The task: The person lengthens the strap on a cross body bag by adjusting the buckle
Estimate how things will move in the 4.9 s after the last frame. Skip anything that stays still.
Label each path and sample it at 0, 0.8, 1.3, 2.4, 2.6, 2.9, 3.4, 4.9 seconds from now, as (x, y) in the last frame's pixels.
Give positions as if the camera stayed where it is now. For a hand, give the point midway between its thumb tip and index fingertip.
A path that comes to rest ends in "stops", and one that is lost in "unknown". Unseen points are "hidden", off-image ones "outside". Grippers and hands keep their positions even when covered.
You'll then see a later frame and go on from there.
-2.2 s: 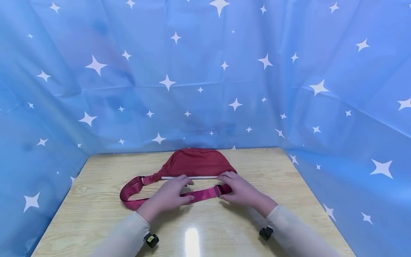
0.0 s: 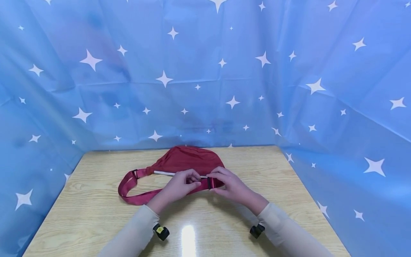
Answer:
right hand: (214, 184) (211, 185) (211, 186) (213, 183) (211, 184) (210, 182) (209, 184) (204, 179)

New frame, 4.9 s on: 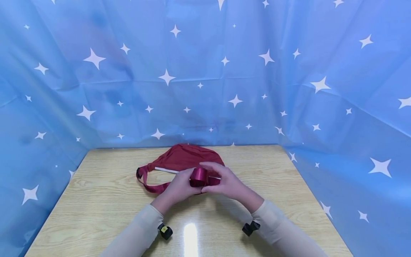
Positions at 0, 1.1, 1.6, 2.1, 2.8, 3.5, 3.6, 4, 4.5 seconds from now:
left hand: (210, 182) (205, 181) (205, 181) (203, 181) (202, 181) (205, 181) (204, 180) (197, 181) (201, 179)
right hand: (206, 177) (226, 179) (212, 179) (220, 179) (222, 178) (205, 182) (205, 182) (208, 183) (205, 184)

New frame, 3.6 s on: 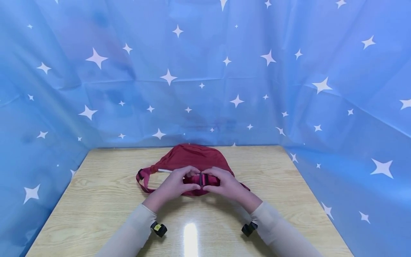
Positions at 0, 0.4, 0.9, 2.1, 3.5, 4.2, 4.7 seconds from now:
left hand: (205, 180) (199, 181) (202, 179) (195, 185) (206, 185) stops

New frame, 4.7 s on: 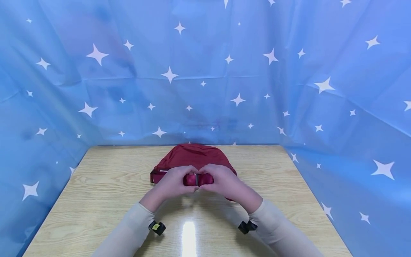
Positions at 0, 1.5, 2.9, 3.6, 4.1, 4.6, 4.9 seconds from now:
left hand: (204, 183) (199, 179) (196, 179) stops
right hand: (204, 181) (226, 185) (227, 183) (218, 182) (229, 182) (208, 180) (209, 180)

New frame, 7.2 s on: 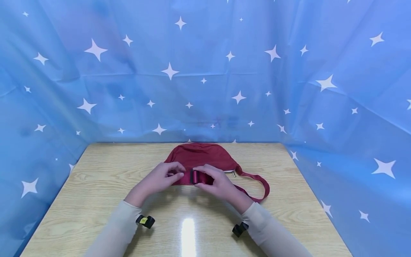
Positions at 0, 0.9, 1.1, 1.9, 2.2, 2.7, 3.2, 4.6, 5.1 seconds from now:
left hand: (189, 175) (192, 175) (194, 175) (192, 176) (196, 176) (197, 180) (195, 179) (192, 178) (191, 178)
right hand: (199, 178) (200, 179) (198, 178) (198, 179) (198, 178) (198, 180) (199, 176) (198, 174) (211, 177)

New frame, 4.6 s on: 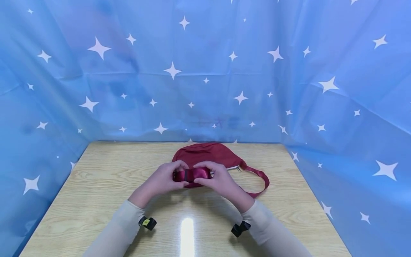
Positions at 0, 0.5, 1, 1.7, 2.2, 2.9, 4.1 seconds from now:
right hand: (199, 174) (213, 177) (217, 179) (216, 179) (212, 178) (205, 179) (199, 178)

